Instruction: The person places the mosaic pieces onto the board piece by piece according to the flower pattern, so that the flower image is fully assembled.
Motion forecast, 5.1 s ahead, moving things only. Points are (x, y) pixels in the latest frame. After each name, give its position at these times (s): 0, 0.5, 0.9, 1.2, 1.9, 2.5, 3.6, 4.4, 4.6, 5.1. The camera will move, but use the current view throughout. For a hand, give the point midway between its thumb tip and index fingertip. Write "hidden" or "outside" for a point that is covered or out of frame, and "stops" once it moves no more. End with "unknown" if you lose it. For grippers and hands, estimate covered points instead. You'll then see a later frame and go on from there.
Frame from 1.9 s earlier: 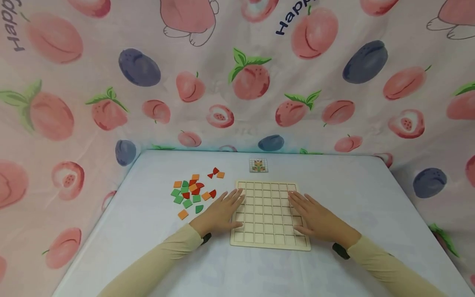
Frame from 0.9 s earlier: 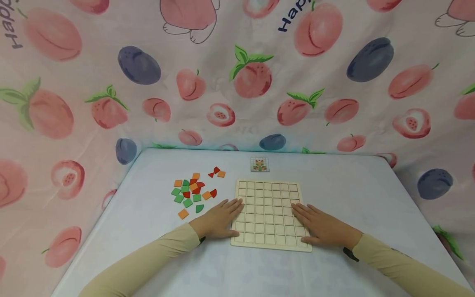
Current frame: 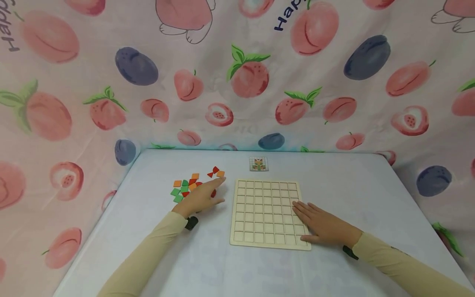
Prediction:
small red triangle tile: (210, 175) (210, 175) (210, 175) (210, 175) (210, 174) (210, 173) (254, 185) (266, 189) stops
left hand: (227, 189) (207, 176) (211, 174) (212, 175) (213, 175) (213, 175) (257, 187) (269, 191) stops

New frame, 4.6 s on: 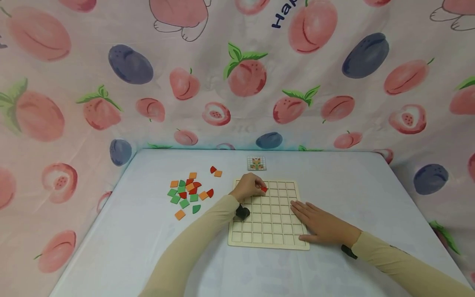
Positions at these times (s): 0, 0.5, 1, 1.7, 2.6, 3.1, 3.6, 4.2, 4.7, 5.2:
left hand: (267, 191) (267, 191) (267, 191) (266, 190) (247, 181) (219, 166) (214, 168) (212, 169) stops

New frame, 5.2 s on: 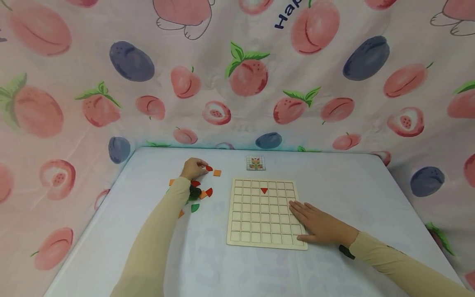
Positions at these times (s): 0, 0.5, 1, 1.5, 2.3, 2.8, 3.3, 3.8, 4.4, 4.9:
red quarter-circle tile: (209, 168) (209, 169) (212, 169) (235, 177) (254, 190) stops
left hand: (209, 169) (210, 169) (215, 169) (236, 177) (255, 190) (255, 191) (256, 191) (255, 191) (237, 179) (207, 180)

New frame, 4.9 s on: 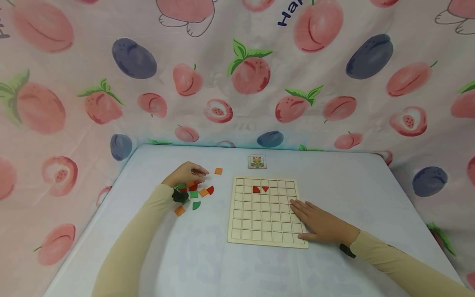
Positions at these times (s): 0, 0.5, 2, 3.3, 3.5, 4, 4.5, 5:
red quarter-circle tile: (211, 190) (210, 190) (217, 195) (225, 197) (225, 197) (228, 196) (230, 192) (250, 187)
left hand: (209, 178) (213, 190) (217, 195) (227, 199) (227, 198) (229, 197) (233, 193) (252, 187)

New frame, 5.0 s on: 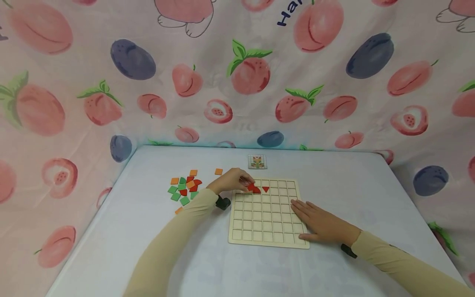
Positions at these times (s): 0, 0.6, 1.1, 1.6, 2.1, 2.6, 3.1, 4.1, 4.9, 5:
red quarter-circle tile: (251, 187) (272, 188) (275, 189) stops
left hand: (253, 187) (274, 189) (278, 190) (276, 191) (276, 192) (269, 186) (239, 179) (210, 194) stops

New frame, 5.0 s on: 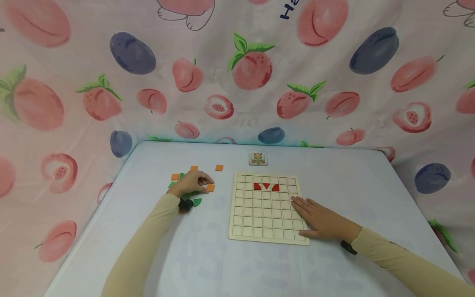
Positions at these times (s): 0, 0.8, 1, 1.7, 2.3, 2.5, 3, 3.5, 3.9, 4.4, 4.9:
orange square tile: (211, 187) (216, 187) (224, 189) (250, 192) (257, 194) stops
left hand: (212, 188) (217, 187) (226, 189) (252, 192) (259, 195) (259, 195) (258, 194) (251, 187) (231, 172) (222, 167) (222, 168)

